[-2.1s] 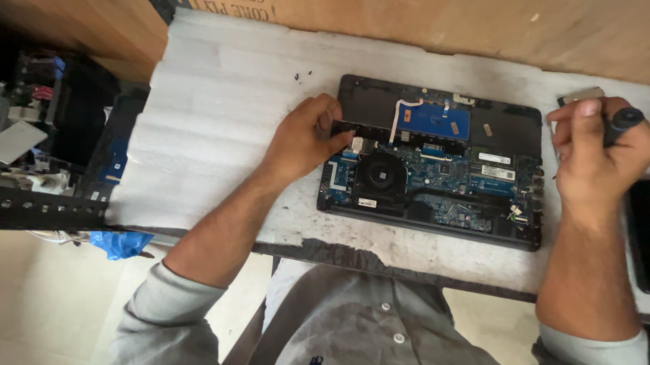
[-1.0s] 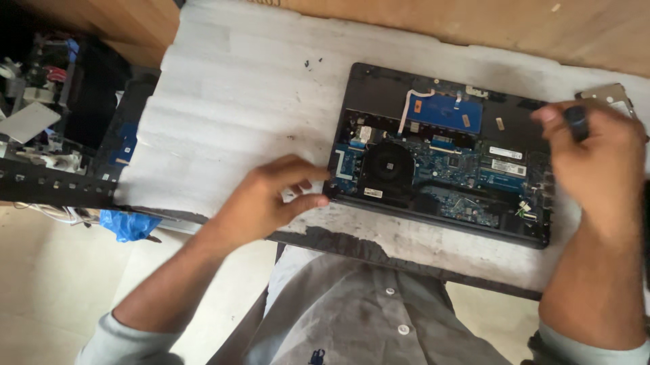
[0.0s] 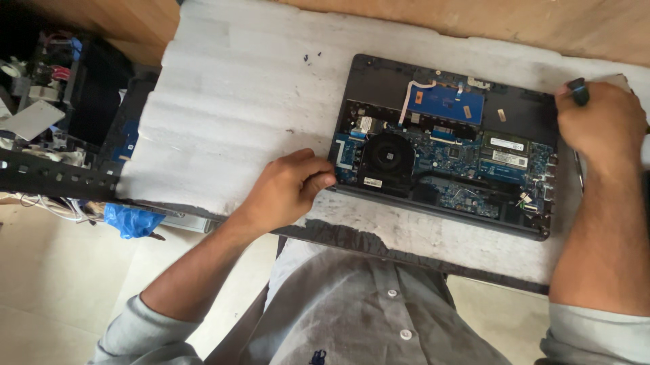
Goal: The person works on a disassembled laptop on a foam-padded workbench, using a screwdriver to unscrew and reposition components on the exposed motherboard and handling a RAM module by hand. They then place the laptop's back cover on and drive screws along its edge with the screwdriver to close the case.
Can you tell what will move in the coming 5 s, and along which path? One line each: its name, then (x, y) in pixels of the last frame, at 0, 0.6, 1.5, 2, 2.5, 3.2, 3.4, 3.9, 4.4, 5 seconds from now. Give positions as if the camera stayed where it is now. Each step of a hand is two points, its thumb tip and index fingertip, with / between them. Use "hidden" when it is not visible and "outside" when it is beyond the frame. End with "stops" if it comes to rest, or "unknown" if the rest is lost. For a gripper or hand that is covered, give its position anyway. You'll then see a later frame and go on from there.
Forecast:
dark green screwdriver with blue ring: (578, 93) (430, 62) (382, 60) (382, 60) (379, 62) (381, 61) (378, 63) (364, 70) stops
left hand: (332, 180)/(331, 173) (334, 179)/(326, 156) (335, 178)/(326, 158) (337, 171)/(325, 157) (339, 168)/(327, 144) (339, 204)/(331, 179) (341, 204)/(334, 178) (341, 205)/(333, 179) (340, 205)/(333, 178) (326, 213)/(332, 192)
right hand: (558, 84)/(568, 99) (415, 66)/(419, 53) (354, 68)/(376, 47) (352, 67)/(374, 44) (350, 70)/(372, 46) (364, 66)/(368, 47) (360, 69)/(367, 54) (358, 81)/(338, 69) (353, 88)/(340, 69) (344, 87)/(338, 66)

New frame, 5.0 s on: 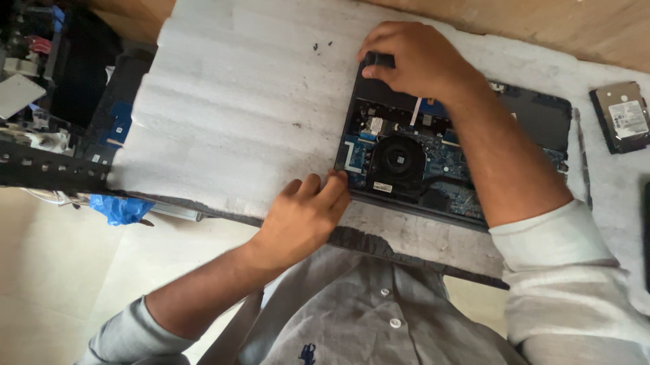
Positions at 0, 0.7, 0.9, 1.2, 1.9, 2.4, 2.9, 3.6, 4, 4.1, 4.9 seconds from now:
dark green screwdriver with blue ring: (379, 61) (592, 112) (586, 159) (588, 161) (540, 146) (475, 132) (422, 127) (414, 125) (406, 126) (406, 125) (421, 121)
tiny dark screw: (297, 125) (297, 125) (296, 123) hidden hidden hidden hidden (353, 91) (348, 96) (347, 95) (347, 101)
left hand: (330, 209)/(338, 188) (310, 162)/(316, 158) (288, 130)/(292, 117) (298, 119)/(295, 120) (256, 49)/(269, 54) (343, 83)/(352, 76) (351, 85)/(359, 99) (340, 86)/(347, 95) (336, 87)/(343, 95) (334, 88)/(342, 94) (333, 94)/(339, 103)
right hand: (355, 78)/(351, 56) (543, 91)/(534, 79) (570, 122)/(556, 124) (582, 131)/(567, 141) (577, 119)/(561, 139) (460, 123)/(552, 117) (422, 137)/(470, 137) (401, 139)/(445, 136) (398, 145)/(441, 143) (398, 144)/(443, 139) (407, 131)/(456, 105)

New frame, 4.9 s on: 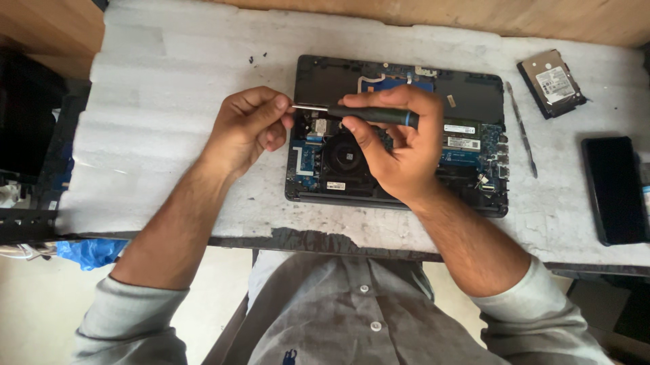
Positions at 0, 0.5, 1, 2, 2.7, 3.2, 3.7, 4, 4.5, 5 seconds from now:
dark green screwdriver with blue ring: (361, 114) (380, 106) (347, 143) (323, 158) (321, 159) (310, 161) (312, 155) (304, 156) (302, 155) (313, 154)
tiny dark screw: (291, 105) (291, 122) (306, 172) hidden hidden hidden hidden hidden hidden hidden
left hand: (280, 100)/(288, 108) (242, 81)/(255, 63) (241, 68)/(250, 51) (240, 62)/(260, 61) (247, 62)/(261, 63) (247, 63)/(261, 65) (248, 64)/(262, 66) (249, 65)/(262, 67) (251, 67)/(262, 67) (251, 88)/(264, 69)
right hand: (351, 125)/(387, 94) (370, 114)/(435, 70) (344, 157)/(374, 105) (317, 173)/(326, 128) (317, 171)/(326, 126) (304, 175)/(309, 133) (299, 170)/(311, 127) (301, 175)/(295, 132) (304, 176)/(297, 130) (299, 173)/(308, 123)

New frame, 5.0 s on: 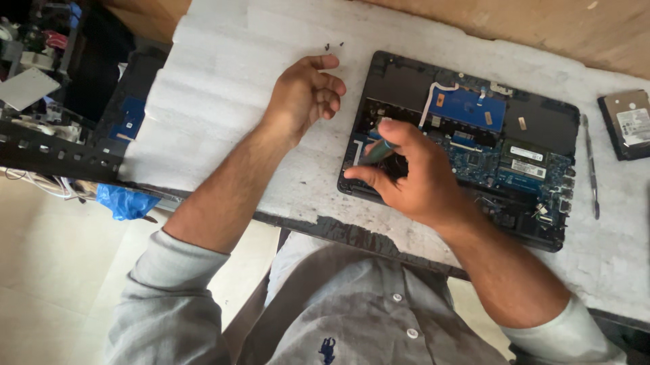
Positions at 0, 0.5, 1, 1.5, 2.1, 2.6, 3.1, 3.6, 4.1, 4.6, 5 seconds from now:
dark green screwdriver with blue ring: (377, 153) (367, 147) (368, 149) (352, 157) (340, 162) (331, 166) (360, 165) (435, 117) (413, 123) (424, 119) (427, 112)
left hand: (320, 76)/(335, 60) (336, 72)/(352, 72) (339, 69)/(350, 65) (332, 70)/(341, 69) (324, 81)/(336, 70) (337, 85)/(339, 75) (362, 102)/(357, 97) (375, 142)/(360, 131) (377, 144)/(361, 133) (379, 140)/(370, 127) (378, 136)/(374, 124)
right hand: (356, 169)/(383, 121) (363, 166)/(372, 118) (353, 171)/(372, 119) (345, 176)/(344, 132) (323, 197)/(308, 146) (340, 182)/(318, 141) (352, 174)/(360, 140) (406, 126)/(488, 92) (390, 135)/(448, 98) (395, 131)/(453, 92) (397, 127)/(465, 83)

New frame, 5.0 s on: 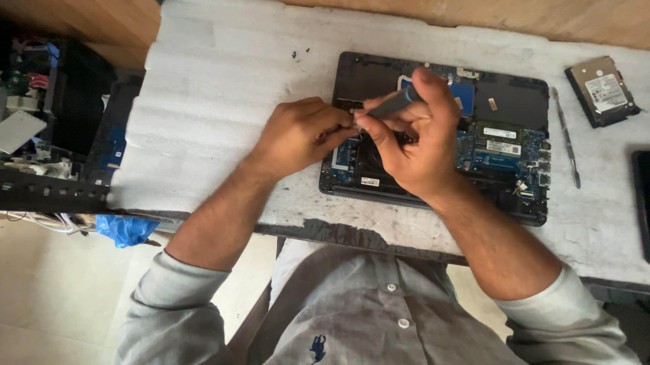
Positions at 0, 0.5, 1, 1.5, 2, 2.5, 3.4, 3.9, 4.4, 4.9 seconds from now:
dark green screwdriver with blue ring: (390, 105) (390, 122) (347, 160) (339, 161) (337, 162) (340, 163) (338, 175) stops
left hand: (352, 133)/(346, 122) (320, 95)/(312, 80) (328, 96)/(318, 90) (329, 100)/(319, 94) (307, 178)/(306, 149) (326, 184)/(341, 153) (330, 194)/(361, 144) (331, 189)/(362, 146) (330, 176)/(358, 143) (334, 186)/(358, 146)
right hand: (366, 122)/(418, 74) (367, 146)/(430, 82) (338, 178)/(354, 127) (330, 181)/(338, 134) (321, 190)/(331, 140) (338, 176)/(339, 144) (323, 190)/(331, 156) (325, 192)/(335, 158) (334, 185)/(340, 159) (329, 184)/(342, 155)

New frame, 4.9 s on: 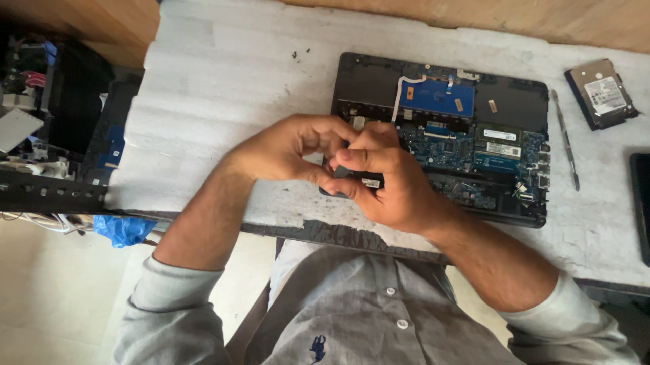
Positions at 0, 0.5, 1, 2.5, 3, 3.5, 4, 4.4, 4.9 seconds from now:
dark green screwdriver with blue ring: (341, 171) (339, 170) (339, 170) (339, 175) (340, 169) (337, 176) (347, 171) (324, 80) (248, 65)
left hand: (334, 187)/(358, 147) (328, 190)/(356, 139) (332, 177)/(354, 143) (328, 186)/(339, 161) (329, 189)/(341, 160) (327, 183)/(342, 163) (332, 176)/(350, 161) (302, 97)/(302, 80) (252, 94)/(239, 63)
right hand: (329, 184)/(343, 156) (327, 188)/(336, 160) (335, 179)/(341, 157) (329, 184)/(336, 159) (329, 181)/(342, 150) (322, 186)/(336, 161) (322, 183)/(342, 148) (348, 168)/(403, 92) (588, 107)/(624, 79)

